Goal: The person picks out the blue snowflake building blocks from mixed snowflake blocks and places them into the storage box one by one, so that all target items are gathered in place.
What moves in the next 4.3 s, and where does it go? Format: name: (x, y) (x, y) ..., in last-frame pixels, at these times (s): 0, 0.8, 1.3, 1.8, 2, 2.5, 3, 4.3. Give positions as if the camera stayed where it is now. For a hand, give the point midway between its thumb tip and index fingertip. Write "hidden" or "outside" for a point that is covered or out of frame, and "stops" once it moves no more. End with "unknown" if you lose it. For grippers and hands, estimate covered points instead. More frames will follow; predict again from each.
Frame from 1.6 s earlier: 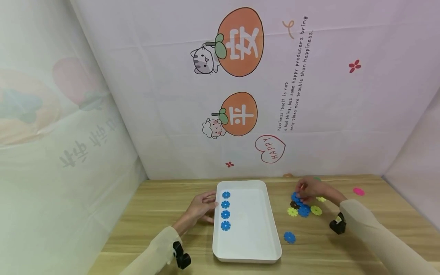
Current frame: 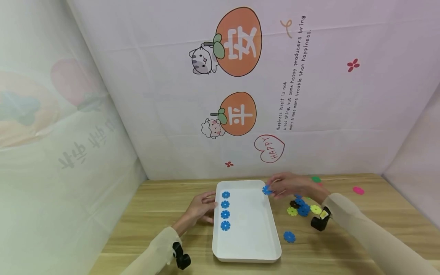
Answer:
blue snowflake block: (267, 190) (245, 202) (232, 217) (227, 234) (226, 237) stops
right hand: (272, 187) (250, 199) (238, 213) (231, 229) (231, 233) (231, 236) (231, 235) (264, 207)

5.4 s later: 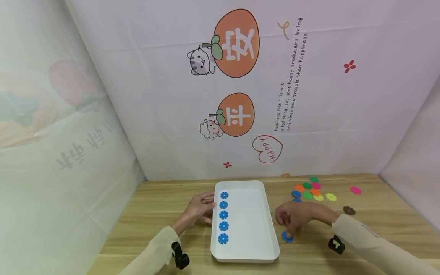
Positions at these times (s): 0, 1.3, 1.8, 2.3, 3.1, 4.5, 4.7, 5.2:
blue snowflake block: (287, 237) (293, 231) (272, 202) (245, 218) (225, 248) (224, 253) stops
right hand: (289, 231) (292, 228) (276, 201) (249, 215) (229, 244) (232, 231) (234, 226) (250, 209)

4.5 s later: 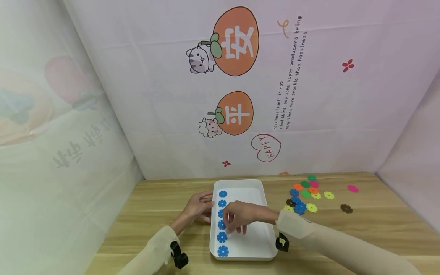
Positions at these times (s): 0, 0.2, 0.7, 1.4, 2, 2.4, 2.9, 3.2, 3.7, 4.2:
blue snowflake block: (294, 192) (294, 192) (294, 192) (294, 192) (294, 192) (293, 192) (293, 192) (293, 192) (286, 189) (268, 182)
right hand: (231, 230) (233, 225) (249, 207) (274, 193) (294, 189) (298, 193) (299, 193) (299, 192) (291, 187) (273, 180)

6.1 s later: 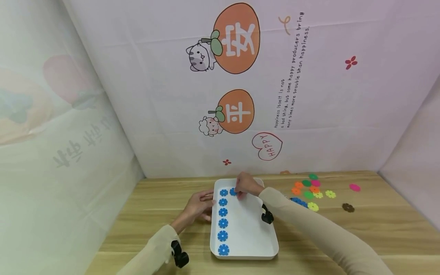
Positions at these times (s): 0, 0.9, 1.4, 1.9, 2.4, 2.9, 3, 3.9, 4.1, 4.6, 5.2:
blue snowflake block: (296, 200) (296, 200) (296, 200) (296, 200) (296, 200) (295, 201) (295, 201) (293, 191) (291, 186) (276, 184) (246, 187)
right hand: (240, 190) (241, 187) (258, 181) (280, 183) (295, 192) (299, 203) (299, 203) (296, 195) (293, 189) (279, 182) (252, 186)

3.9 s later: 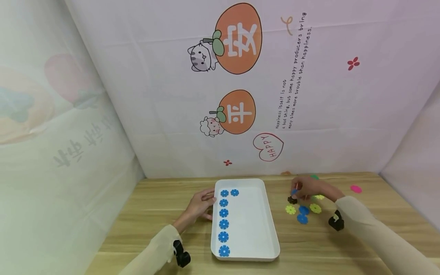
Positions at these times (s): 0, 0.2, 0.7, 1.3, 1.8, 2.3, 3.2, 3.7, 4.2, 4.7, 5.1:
blue snowflake block: (294, 192) (292, 187) (277, 185) (247, 188) (240, 197) (239, 201) stops
right hand: (297, 196) (294, 190) (280, 183) (253, 187) (245, 193) (245, 199) (245, 198) (248, 191) (257, 189) (274, 185) (291, 190)

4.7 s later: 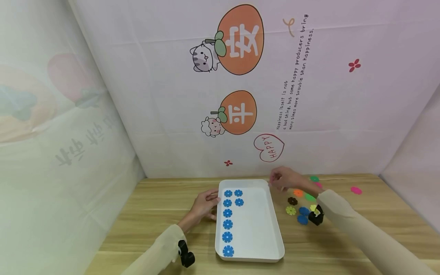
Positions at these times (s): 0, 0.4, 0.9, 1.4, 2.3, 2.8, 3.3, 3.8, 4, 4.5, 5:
blue snowflake block: (302, 220) (302, 220) (302, 220) (304, 219) (298, 201) (288, 188) (281, 185) (273, 184) (271, 183) (264, 183) (256, 184)
right hand: (275, 185) (292, 191) (307, 211) (305, 213) (302, 202) (293, 189) (286, 184) (279, 183) (277, 182) (270, 182) (263, 182)

